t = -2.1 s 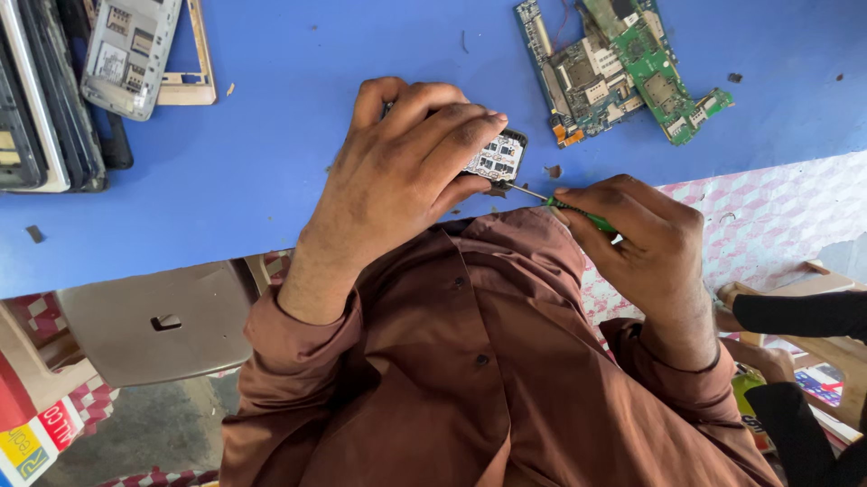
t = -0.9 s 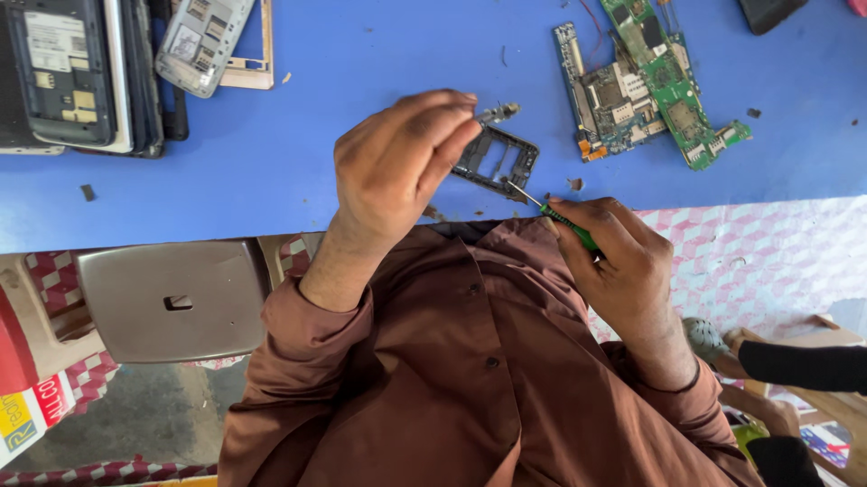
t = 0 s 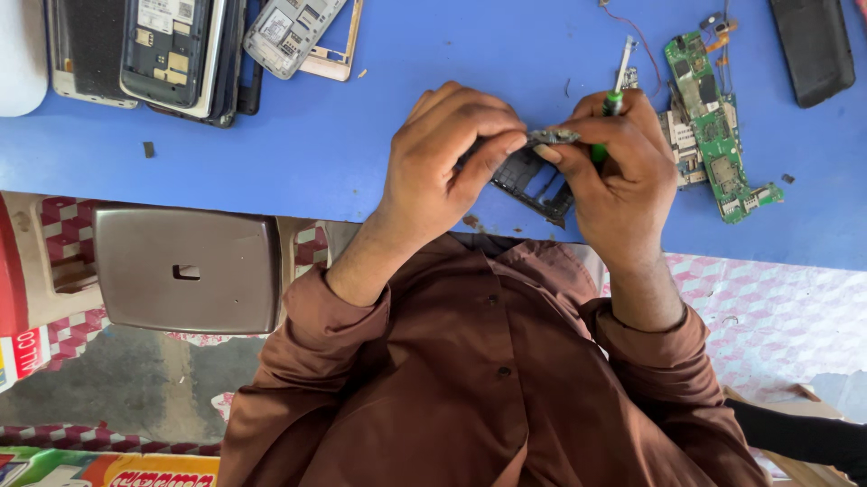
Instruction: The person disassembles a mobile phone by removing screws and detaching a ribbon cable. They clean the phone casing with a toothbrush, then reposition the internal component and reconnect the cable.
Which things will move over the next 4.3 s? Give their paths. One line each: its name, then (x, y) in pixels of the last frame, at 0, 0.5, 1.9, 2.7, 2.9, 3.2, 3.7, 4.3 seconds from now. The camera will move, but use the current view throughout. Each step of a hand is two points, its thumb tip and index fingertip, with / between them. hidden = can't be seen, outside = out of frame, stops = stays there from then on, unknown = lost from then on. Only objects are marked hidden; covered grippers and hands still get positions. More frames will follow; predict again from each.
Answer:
green and black screwdriver: (612, 107) (601, 120) (598, 135) (558, 143) (571, 138) (548, 172) (588, 166) (581, 134)
keypad circuit board with orange ribbon cable: (542, 137) (536, 167) (544, 186) (499, 168) (478, 156) (456, 141) (464, 155) (464, 153)
black phone casing frame: (523, 177) (523, 177) (512, 180) (484, 142) (488, 143) (475, 158) stops
left hand: (522, 140)/(511, 129) (478, 194)/(470, 82) (471, 185)/(469, 86) (485, 180)/(482, 148) (467, 164)/(464, 142) (440, 154)/(444, 125) (447, 169)/(451, 143) (451, 161)/(451, 142)
right hand: (537, 140)/(562, 128) (561, 145)/(549, 145) (584, 164)/(553, 160) (512, 167)/(517, 147) (514, 165)/(528, 130) (513, 190)/(513, 165) (563, 184)/(584, 139) (545, 118)/(549, 107)

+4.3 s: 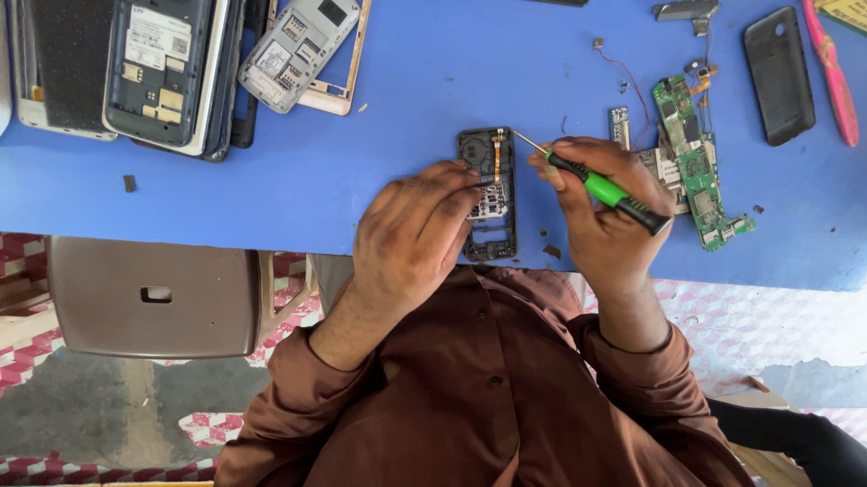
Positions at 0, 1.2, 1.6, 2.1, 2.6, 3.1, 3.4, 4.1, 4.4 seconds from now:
green and black screwdriver: (596, 185) (593, 157) (593, 155) (568, 173) (570, 176) (568, 182) (554, 195) (581, 180) (574, 183)
keypad circuit board with orange ribbon cable: (484, 202) (485, 198) (484, 198) (479, 189) (474, 190) (475, 183) (474, 181) (479, 179) (483, 183)
black phone casing frame: (488, 193) (486, 192) (488, 190) (476, 177) (469, 175) (471, 178) (472, 177) (477, 176) (480, 176)
left hand: (468, 207)/(472, 192) (468, 193)/(471, 187) (472, 192)/(473, 183) (463, 185)/(465, 174) (470, 193)/(457, 194) (471, 190)/(453, 185) (473, 186)/(454, 181) (476, 183)/(460, 176) (470, 183)/(463, 179)
right hand: (560, 167)/(565, 157) (559, 143)/(552, 138) (555, 142)/(554, 136) (532, 163)/(540, 143) (537, 163)/(538, 147) (537, 169)/(535, 150) (531, 176)/(524, 157) (546, 162)/(548, 152) (543, 163)/(544, 152)

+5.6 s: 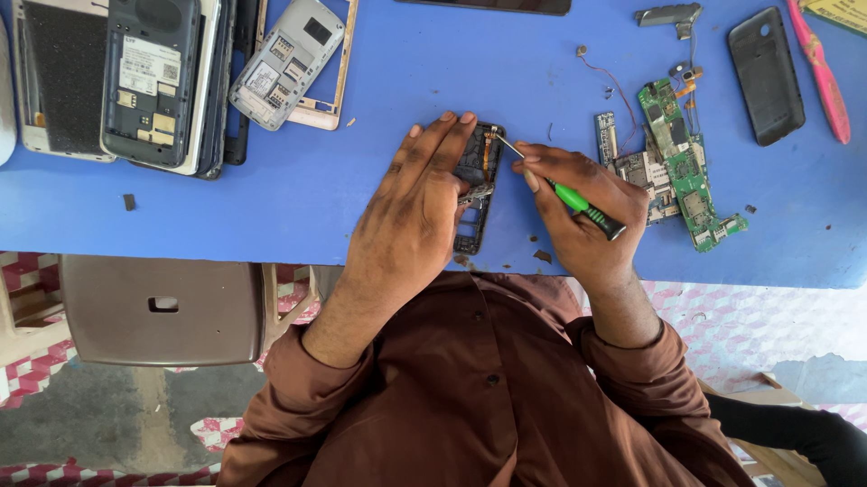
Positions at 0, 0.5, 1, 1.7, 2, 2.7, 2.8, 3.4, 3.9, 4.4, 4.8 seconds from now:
green and black screwdriver: (562, 191) (563, 183) (550, 186) (568, 133) (545, 169) (565, 97) (565, 105) (573, 130) (558, 143) (541, 154) (542, 153)
left hand: (457, 182)/(446, 197) (461, 183)/(449, 190) (461, 182)/(449, 192) (456, 186)/(453, 168) (461, 191)/(454, 185) (457, 190)/(453, 147) (457, 188)/(452, 149) (460, 190)/(457, 145) (459, 188)/(457, 146) (460, 187)/(456, 158) (458, 186)/(454, 160)
right hand: (529, 173)/(532, 160) (531, 168)/(530, 155) (520, 168)/(523, 155) (532, 125)/(564, 102) (506, 154)/(532, 144) (526, 112)/(543, 96) (531, 114)/(550, 97) (537, 123)/(557, 112) (519, 133)/(542, 120) (503, 141)/(528, 131) (504, 143)/(529, 133)

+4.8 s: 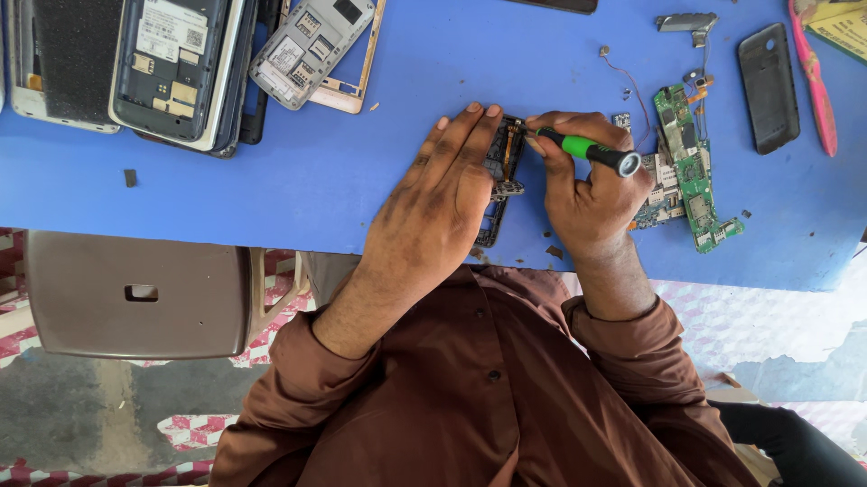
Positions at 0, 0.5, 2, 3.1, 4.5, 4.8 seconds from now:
green and black screwdriver: (574, 145) (609, 105) (587, 141) (589, 135) (669, 213) (636, 205)
black phone casing frame: (488, 179) (489, 181) (486, 179) (487, 181) (510, 190) (510, 190)
left hand: (487, 173)/(485, 146) (486, 177)/(486, 139) (485, 175)/(479, 164) (485, 175)/(484, 143) (484, 197)/(488, 181) (488, 195)/(503, 176)
right hand: (535, 133)/(563, 124) (570, 106)/(584, 104) (550, 122)/(568, 118) (554, 110)/(567, 106) (638, 200)/(658, 180) (610, 190)/(626, 181)

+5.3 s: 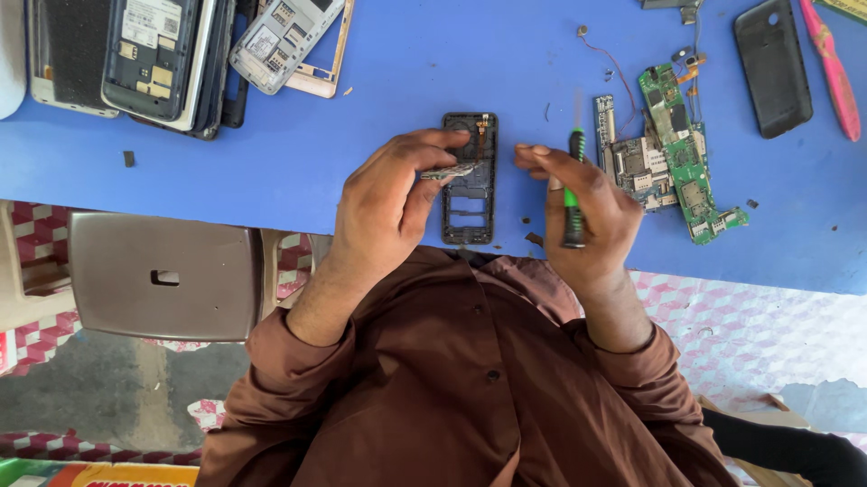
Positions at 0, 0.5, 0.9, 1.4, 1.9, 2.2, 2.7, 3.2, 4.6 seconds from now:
green and black screwdriver: (574, 172) (536, 175) (536, 171) (538, 166) (600, 145) (569, 142) (560, 122) (563, 122) (602, 127)
keypad circuit board with orange ribbon cable: (447, 172) (443, 164) (465, 181) (470, 186) (474, 180) (476, 194) stops
left hand: (440, 174)/(443, 159) (441, 162)/(435, 150) (438, 183)/(457, 164) (442, 178)/(462, 166) (460, 183)/(458, 178) (463, 197)/(460, 188) (461, 195)/(461, 182) (459, 192)/(462, 180) (457, 182)/(449, 178)
right hand: (553, 171)/(545, 149) (486, 193)/(506, 178) (494, 188)/(507, 168) (497, 184)/(510, 166) (583, 158)/(585, 108) (567, 161)/(550, 109) (525, 139)/(520, 118) (507, 139)/(519, 128) (604, 163)/(593, 96)

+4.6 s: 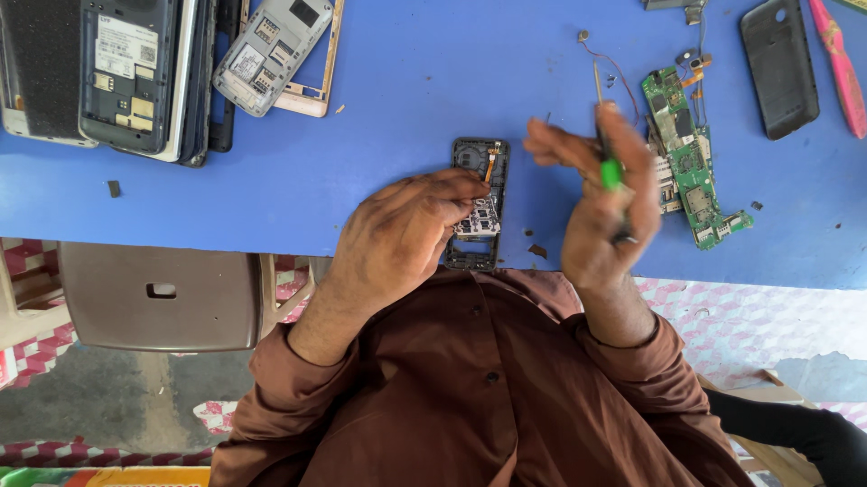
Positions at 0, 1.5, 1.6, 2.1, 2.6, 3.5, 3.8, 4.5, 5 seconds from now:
green and black screwdriver: (610, 160) (576, 189) (576, 188) (580, 181) (576, 184) (586, 130) (589, 114) (612, 124) (666, 189)
keypad circuit board with orange ribbon cable: (475, 216) (477, 205) (476, 205) (474, 204) (475, 200) (478, 204) (481, 204) (481, 205) (460, 202)
left hand: (457, 207)/(449, 208) (461, 206)/(456, 198) (460, 206)/(457, 198) (454, 203)/(455, 195) (456, 196)/(451, 193) (464, 189)/(463, 169) (465, 193)/(461, 178) (463, 192)/(463, 180) (445, 206)/(449, 194)
right hand: (613, 200)/(599, 123) (598, 157)/(566, 171) (593, 156)/(562, 173) (590, 150)/(565, 161) (589, 152)/(562, 164) (550, 126)/(567, 115) (554, 113)/(586, 95) (583, 103)/(615, 88) (652, 176)/(674, 152)

